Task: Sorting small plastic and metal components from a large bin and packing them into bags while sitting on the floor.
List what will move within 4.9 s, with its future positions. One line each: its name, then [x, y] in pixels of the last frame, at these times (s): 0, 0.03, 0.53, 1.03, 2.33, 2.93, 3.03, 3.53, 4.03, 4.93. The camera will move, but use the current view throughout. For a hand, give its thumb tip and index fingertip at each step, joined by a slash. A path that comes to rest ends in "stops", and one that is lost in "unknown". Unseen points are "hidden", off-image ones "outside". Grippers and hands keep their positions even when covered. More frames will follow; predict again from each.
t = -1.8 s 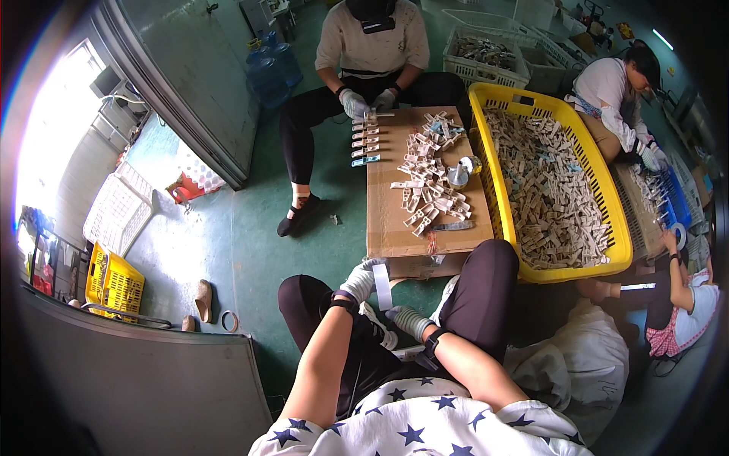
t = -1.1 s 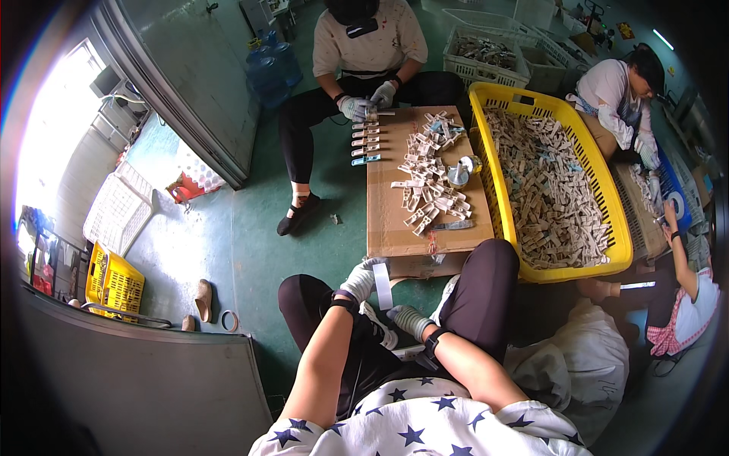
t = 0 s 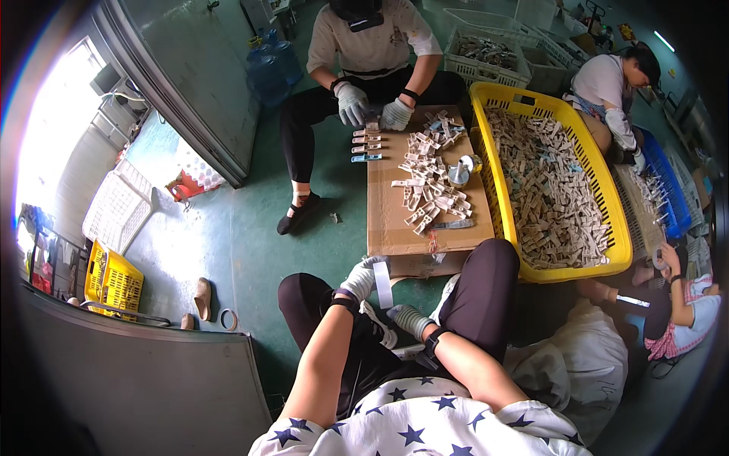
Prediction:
flat metal knife blade: [454, 225] [454, 225] [454, 225] [454, 225] [422, 231] [427, 233] stops
right hand: [387, 311]/[388, 318] [387, 311]/[388, 317] [387, 313]/[387, 320] [397, 309]/[397, 303] [426, 235]/[428, 231] [434, 240]/[436, 233] [434, 240]/[436, 233] [433, 242]/[435, 237] stops

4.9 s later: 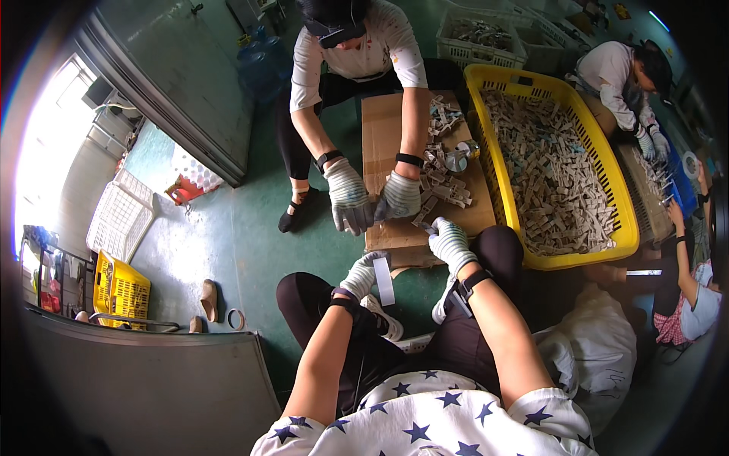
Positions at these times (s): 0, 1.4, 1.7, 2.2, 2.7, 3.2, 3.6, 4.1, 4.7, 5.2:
roll of clear tape: [384, 280] [387, 274] [386, 274] [387, 276] [385, 285] [370, 251] [351, 196] [376, 171] stops
flat metal knife blade: [425, 227] [383, 236] [384, 238] [385, 241] [393, 230] [460, 229] stops
left hand: [383, 257]/[385, 253] [390, 255]/[390, 248] [388, 253]/[388, 247] [388, 255]/[388, 249] [391, 268]/[391, 257] [365, 240]/[365, 217] [339, 163]/[346, 157] [372, 148]/[361, 130] [347, 108]/[349, 108] [344, 118]/[348, 121]
right hand: [434, 234]/[435, 229] [396, 236]/[400, 234] [398, 234]/[402, 234] [401, 240]/[403, 239] [408, 232]/[412, 231] [393, 232]/[389, 228] [356, 199]/[341, 202] [380, 176]/[371, 167] [375, 192]/[366, 189] [375, 195]/[367, 195]

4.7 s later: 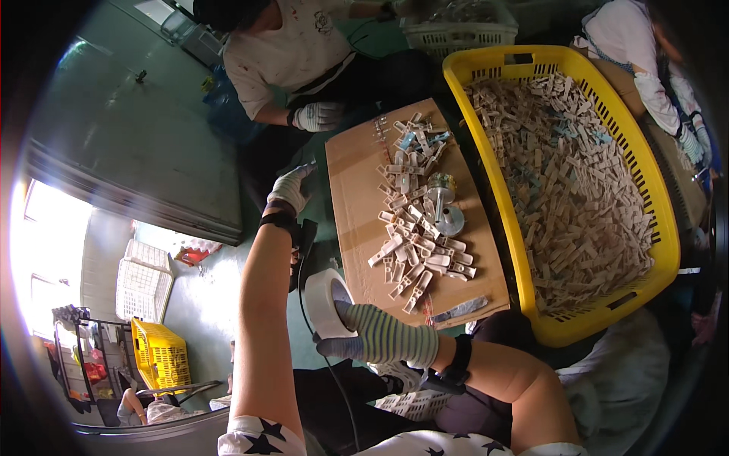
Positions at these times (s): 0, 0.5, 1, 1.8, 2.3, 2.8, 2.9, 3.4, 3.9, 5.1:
roll of clear tape: [328, 306] [333, 306] [338, 352] [381, 369] [388, 365] [391, 362] [387, 364] [391, 361] [391, 359] [375, 369]
round metal part with stem: [441, 188] [441, 188] [441, 188] [441, 188] [441, 188] [441, 188] [441, 188] [441, 188] [441, 188] [452, 127]
left hand: [305, 168]/[309, 165] [309, 175]/[316, 175] [297, 193]/[281, 191] [378, 350]/[375, 328] [384, 352]/[388, 337] [390, 350]/[394, 335] [389, 350]/[392, 336] [393, 346]/[397, 332] [392, 346]/[394, 337] [377, 345]/[380, 346]
right hand: [323, 351]/[320, 330] [328, 346]/[326, 331] [332, 383]/[332, 356] [378, 365]/[373, 361] [380, 358]/[377, 358] [384, 358]/[379, 358] [378, 361]/[375, 359] [387, 356]/[380, 354] [428, 196]/[433, 185] [457, 125]/[462, 126]

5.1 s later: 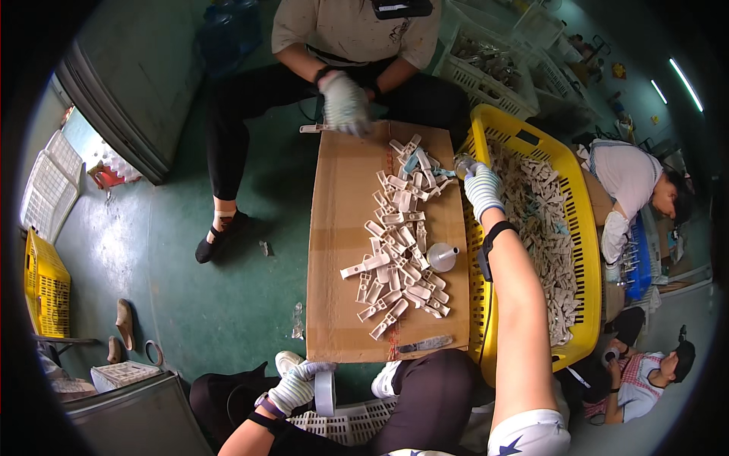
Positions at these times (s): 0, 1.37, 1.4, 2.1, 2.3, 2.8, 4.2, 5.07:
roll of clear tape: [325, 392] [326, 391] [326, 391] [325, 390] [329, 389] [326, 387] [282, 349] [286, 346]
round metal part with stem: [442, 256] [442, 256] [441, 257] [453, 193] [462, 195] [454, 185] stops
left hand: [331, 365]/[331, 366] [327, 370]/[329, 361] [328, 369]/[330, 361] [326, 367]/[328, 363] [332, 364]/[334, 360] [327, 363]/[335, 357] [284, 329]/[291, 328] [287, 326]/[298, 325]
right hand: [469, 168]/[471, 170] [446, 232]/[446, 215] [444, 245]/[444, 226] [456, 177]/[456, 178] [461, 181]/[462, 177] [498, 320]/[512, 295] [436, 449]/[439, 448] [443, 440]/[445, 436]

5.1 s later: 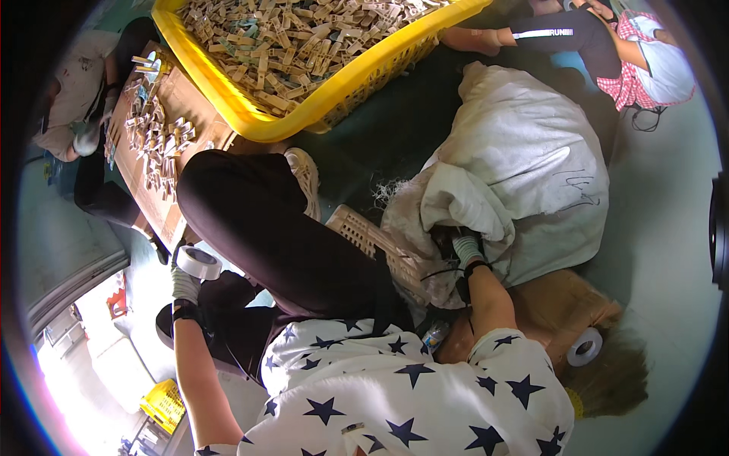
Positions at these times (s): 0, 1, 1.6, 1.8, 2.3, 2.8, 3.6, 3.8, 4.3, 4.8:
round metal part with stem: hidden [434, 241] [125, 92] [162, 66] [150, 69] [152, 83] stops
round metal part with stem: hidden [470, 271] [134, 100] [174, 73] [159, 72] [160, 84] [163, 87] stops
right hand: [452, 227]/[456, 222] [451, 257]/[461, 250] [140, 87]/[147, 85] [176, 68]/[182, 65] [163, 69]/[166, 64] [176, 75]/[178, 66] [172, 76]/[168, 59] [194, 88]/[188, 61] [445, 213]/[439, 222] unknown

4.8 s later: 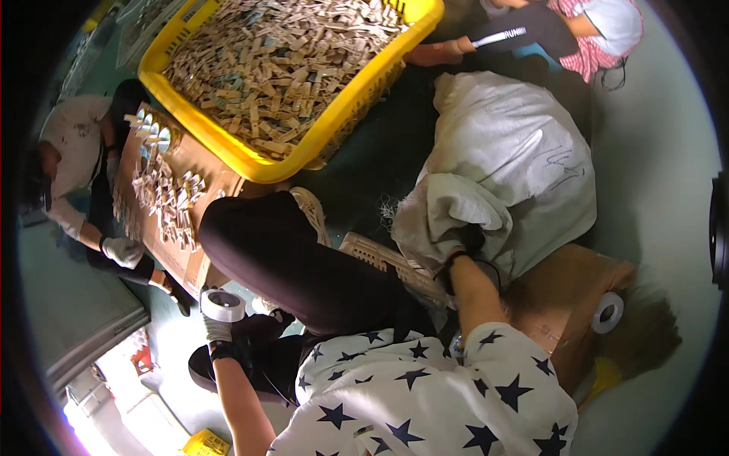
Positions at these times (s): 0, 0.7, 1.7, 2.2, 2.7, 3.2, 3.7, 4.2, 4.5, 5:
roll of clear tape: [223, 304] [221, 304] [227, 301] [227, 302] [226, 303] [240, 291] [237, 295] [250, 292] [239, 296] [242, 294]
round metal part with stem: hidden hidden hidden hidden hidden [282, 165] [201, 126] [202, 131] [196, 142] [196, 142]
round metal part with stem: hidden hidden hidden hidden hidden [350, 191] [205, 142] [219, 121] [214, 128] [218, 138]
left hand: [219, 293]/[222, 286] [226, 292]/[217, 280] [214, 290]/[219, 279] [213, 289]/[220, 281] [222, 292]/[226, 292] [219, 278]/[221, 274] [220, 280]/[221, 278] [239, 284]/[235, 279] [230, 284]/[222, 277] [227, 280]/[226, 273]

